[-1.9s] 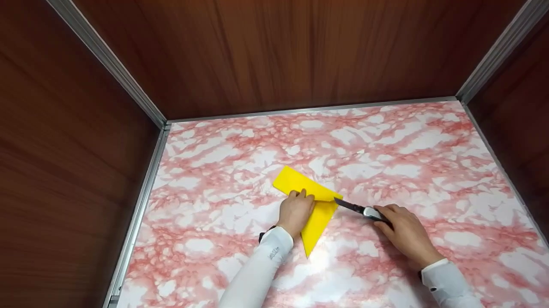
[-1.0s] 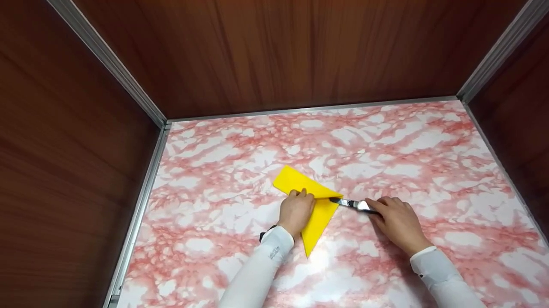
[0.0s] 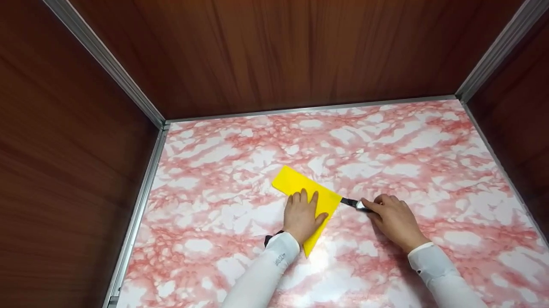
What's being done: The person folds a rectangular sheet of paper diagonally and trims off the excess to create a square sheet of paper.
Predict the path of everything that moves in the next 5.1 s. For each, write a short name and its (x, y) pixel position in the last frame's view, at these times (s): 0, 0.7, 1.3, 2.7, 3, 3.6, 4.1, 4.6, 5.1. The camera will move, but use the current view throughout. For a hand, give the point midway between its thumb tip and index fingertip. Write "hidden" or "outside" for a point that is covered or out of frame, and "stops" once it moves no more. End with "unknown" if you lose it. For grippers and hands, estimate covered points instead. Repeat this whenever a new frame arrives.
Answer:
yellow paper sheet: (321, 206) (320, 207) (321, 207) (320, 206) (321, 206) (320, 207) (318, 202) (313, 198) (316, 206)
black and silver utility knife: (362, 205) (362, 205) (365, 204) (354, 201) (359, 197) (364, 201) (365, 207) (350, 207) (346, 205)
right hand: (369, 205) (370, 203) (372, 203) (361, 199) (366, 197) (371, 199) (373, 205) (355, 205) (354, 203)

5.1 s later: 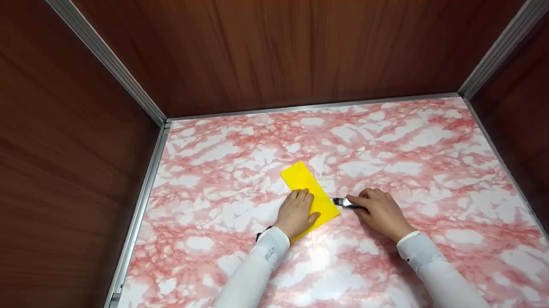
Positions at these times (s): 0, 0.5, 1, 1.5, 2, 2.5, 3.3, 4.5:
black and silver utility knife: (347, 203) (346, 200) (347, 198) (347, 197) (341, 194) (340, 191) (341, 191) (342, 186)
right hand: (355, 202) (352, 199) (354, 196) (354, 196) (347, 192) (348, 189) (349, 188) (350, 184)

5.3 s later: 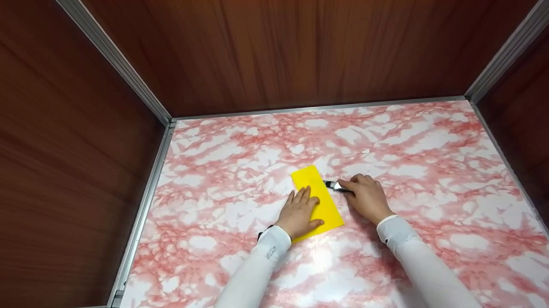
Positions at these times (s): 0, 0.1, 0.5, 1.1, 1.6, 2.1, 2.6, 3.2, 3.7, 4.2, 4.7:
black and silver utility knife: (339, 186) (339, 186) (341, 184) (341, 183) (335, 181) (332, 179) (338, 178) (366, 169) (414, 178) (421, 182) (425, 186)
right hand: (345, 184) (345, 184) (347, 182) (348, 181) (342, 179) (339, 177) (344, 175) (374, 168) (419, 179) (425, 183) (370, 185)

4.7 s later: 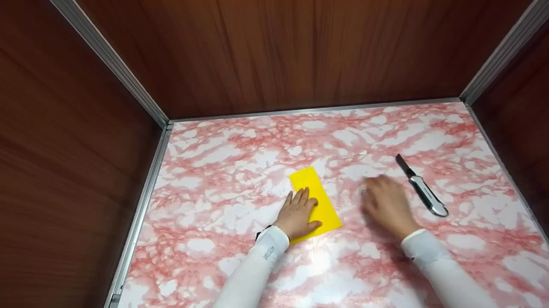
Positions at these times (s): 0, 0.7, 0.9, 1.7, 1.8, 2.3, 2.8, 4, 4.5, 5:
yellow paper sheet: (318, 213) (312, 217) (309, 213) (314, 209) (314, 209) (314, 209) (314, 209) (318, 204) (319, 204) (322, 199)
narrow yellow paper strip: (318, 197) (313, 194) (312, 197) (335, 195) (338, 194) (361, 193) (364, 192) (368, 190) stops
left hand: (323, 210) (319, 212) (313, 218) stops
right hand: (367, 186) (320, 211) (321, 212) unknown

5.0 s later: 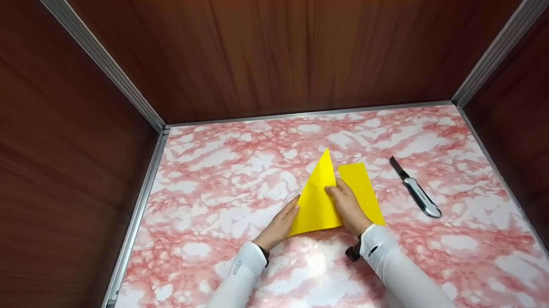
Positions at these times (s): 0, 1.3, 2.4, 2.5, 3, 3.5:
yellow paper sheet: (317, 202) (307, 198) (306, 204) stops
left hand: (303, 198) (279, 190) (280, 189) (283, 188) (305, 217) (305, 215)
right hand: (329, 182) (342, 192) (338, 198) (338, 198) (339, 198) (329, 195)

